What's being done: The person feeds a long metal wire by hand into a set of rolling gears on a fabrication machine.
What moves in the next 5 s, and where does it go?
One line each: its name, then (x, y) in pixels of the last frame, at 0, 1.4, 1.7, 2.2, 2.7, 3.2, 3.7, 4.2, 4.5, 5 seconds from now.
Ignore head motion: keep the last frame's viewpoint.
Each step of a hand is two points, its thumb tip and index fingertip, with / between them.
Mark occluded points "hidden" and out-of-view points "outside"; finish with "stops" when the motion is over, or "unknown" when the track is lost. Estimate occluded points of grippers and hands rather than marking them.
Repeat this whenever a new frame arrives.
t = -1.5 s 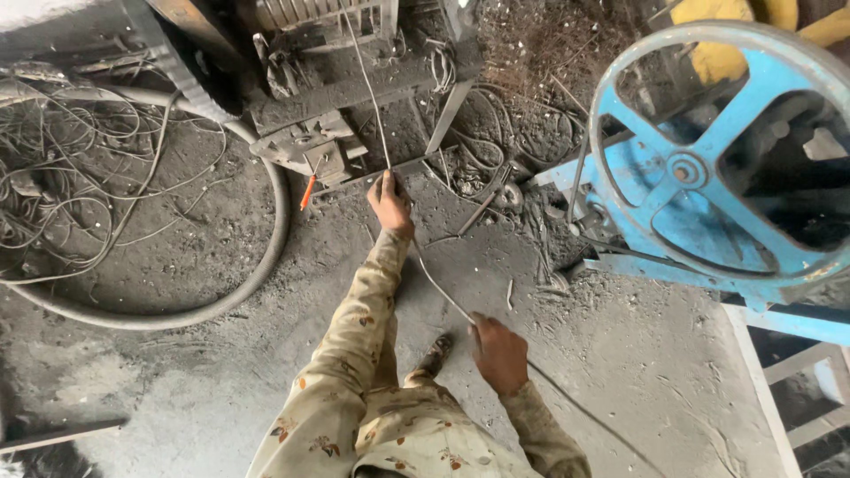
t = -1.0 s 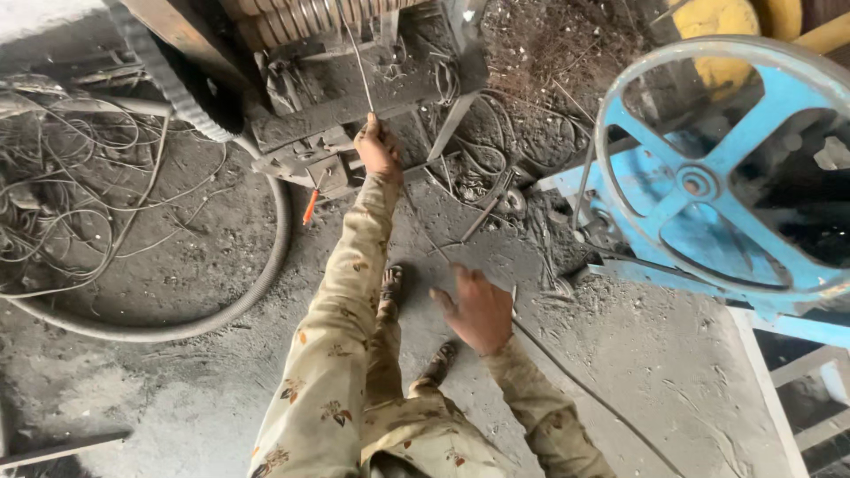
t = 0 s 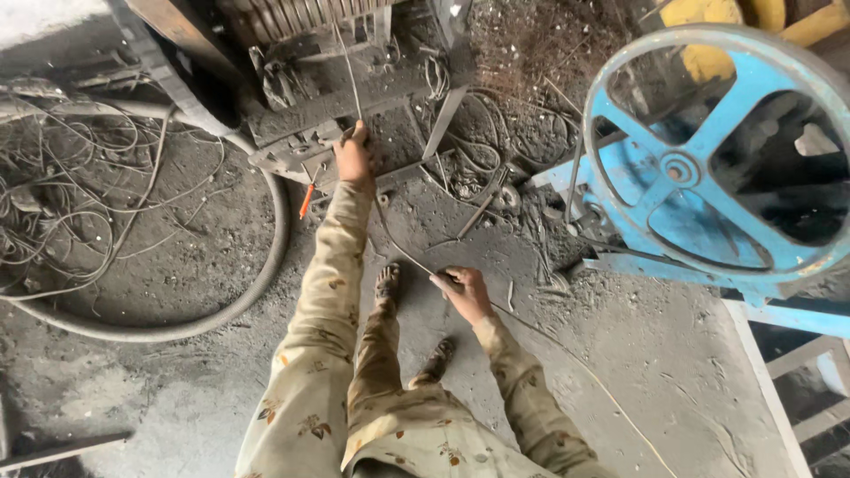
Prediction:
long metal wire: (392, 242) (409, 261) (415, 286) (416, 308) (408, 292) (420, 319) (420, 290) (426, 319) (437, 348) (411, 307)
left hand: (362, 126)/(370, 137) (385, 167)/(389, 177) (390, 193)/(397, 201) (394, 223)/(401, 233) (377, 195)/(387, 205) (392, 237)/(402, 250) (381, 190)/(391, 205) (390, 224)/(401, 241) (413, 267)/(423, 286) (392, 216)/(400, 232)
right hand: (436, 281)/(437, 282) (421, 310)/(428, 325) (438, 326)/(446, 344) (447, 356)/(455, 370) (449, 333)/(463, 341) (470, 373)/(474, 375) (457, 363)/(466, 337) (462, 390)/(470, 369) (494, 409)/(499, 410) (436, 340)/(441, 354)

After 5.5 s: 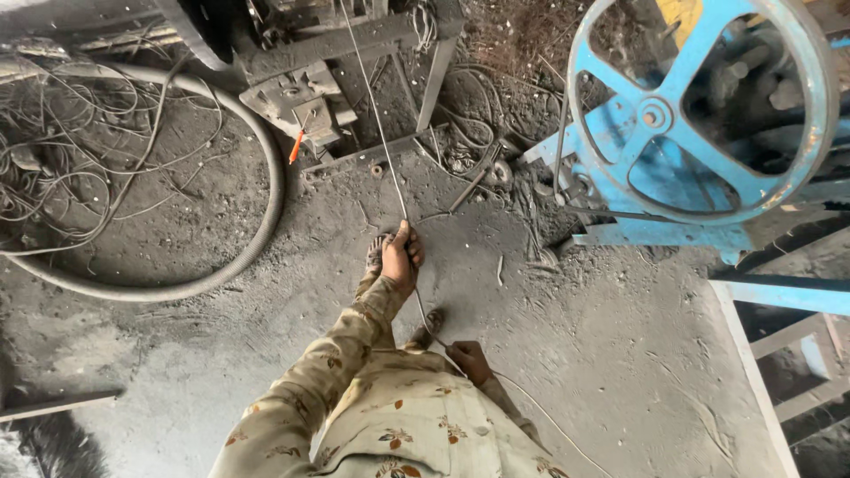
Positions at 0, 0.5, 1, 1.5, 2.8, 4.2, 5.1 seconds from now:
long metal wire: (420, 304) (397, 273) (423, 281) (429, 317) (417, 296) (426, 271) (429, 314)
left hand: (403, 219)/(411, 236) (380, 180)/(385, 200) (393, 190)/(403, 209) (413, 232)/(420, 253) (403, 212)/(407, 231) (394, 177)/(404, 198) (409, 225)/(412, 247)
right hand: (445, 343)/(449, 357) (443, 329)/(450, 329) (464, 349)/(470, 334) (473, 372)/(479, 377) (443, 339)/(451, 353) (465, 346)/(475, 321) (467, 361)/(469, 367)

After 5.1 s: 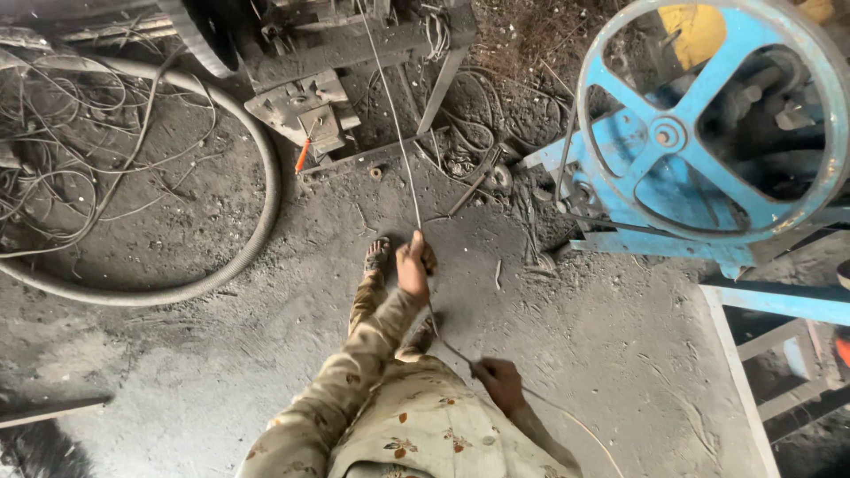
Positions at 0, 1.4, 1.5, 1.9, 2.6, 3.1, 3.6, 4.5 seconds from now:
long metal wire: (433, 319) (405, 277) (408, 297) (412, 314) (421, 286) (422, 309) (437, 351) (425, 333)
left hand: (415, 229)/(419, 252) (395, 194)/(401, 215) (399, 201)/(404, 221) (399, 237)/(405, 259) (395, 196)/(403, 217) (398, 223)/(406, 243) (429, 273)/(431, 293) (412, 260)/(416, 283)
right hand: (470, 365)/(471, 371) (422, 322)/(431, 337) (421, 323)/(430, 337) (444, 360)/(450, 374) (470, 344)/(471, 344) (471, 371)/(474, 370) (474, 405)/(473, 401) (470, 395)/(471, 389)

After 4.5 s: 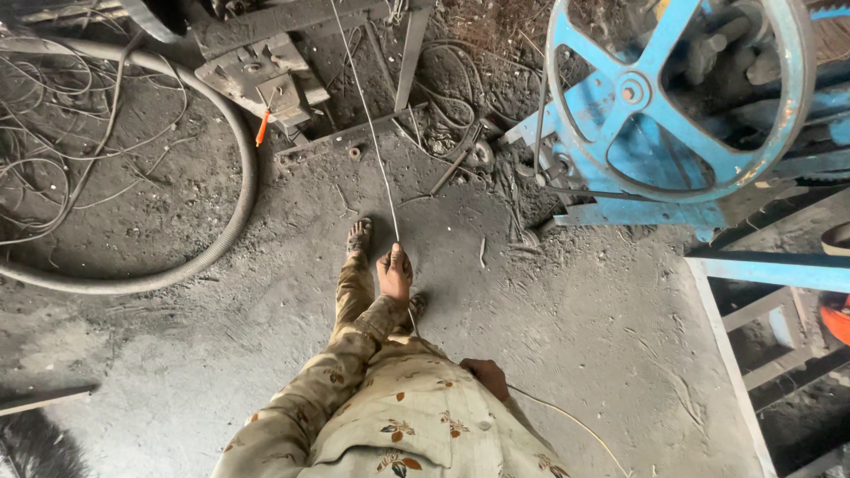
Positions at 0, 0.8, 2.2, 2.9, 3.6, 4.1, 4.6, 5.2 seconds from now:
long metal wire: (412, 319) (409, 308) (418, 322) (417, 321) (401, 311) (410, 308) (409, 289) (393, 280)
left hand: (395, 245)/(400, 268) (392, 225)/(396, 246) (405, 251)/(408, 272) (403, 248)/(406, 271) (388, 233)/(392, 255) (393, 224)/(398, 244) (395, 217)/(402, 236) (374, 196)/(381, 215)
right hand: (459, 378)/(460, 373) (453, 355)/(455, 361) (460, 378)/(462, 379) (456, 369)/(459, 373) (436, 348)/(440, 354) (436, 340)/(444, 354) (430, 331)/(436, 343) (432, 332)/(438, 336)

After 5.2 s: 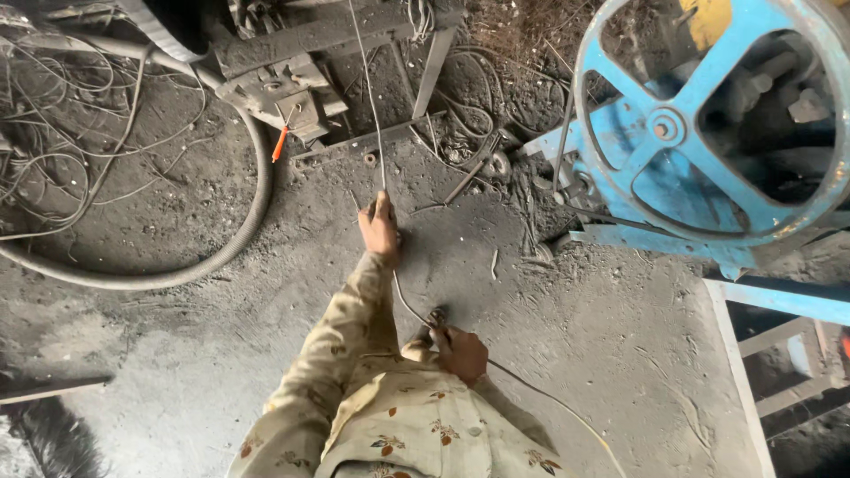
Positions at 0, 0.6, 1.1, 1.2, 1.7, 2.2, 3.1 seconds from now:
long metal wire: (400, 291) (420, 287) (418, 316) (404, 301) (417, 285) (409, 329) (427, 294)
left hand: (383, 207)/(390, 226) (393, 190)/(400, 212) (399, 226)/(404, 247) (394, 212)/(399, 236) (397, 201)/(402, 220) (395, 247)/(401, 267) (393, 199)/(403, 222)
right hand: (437, 343)/(443, 347) (468, 350)/(465, 335) (459, 373)/(459, 364) (445, 355)/(445, 348) (432, 335)/(434, 343) (442, 370)/(446, 379) (468, 371)/(463, 344)

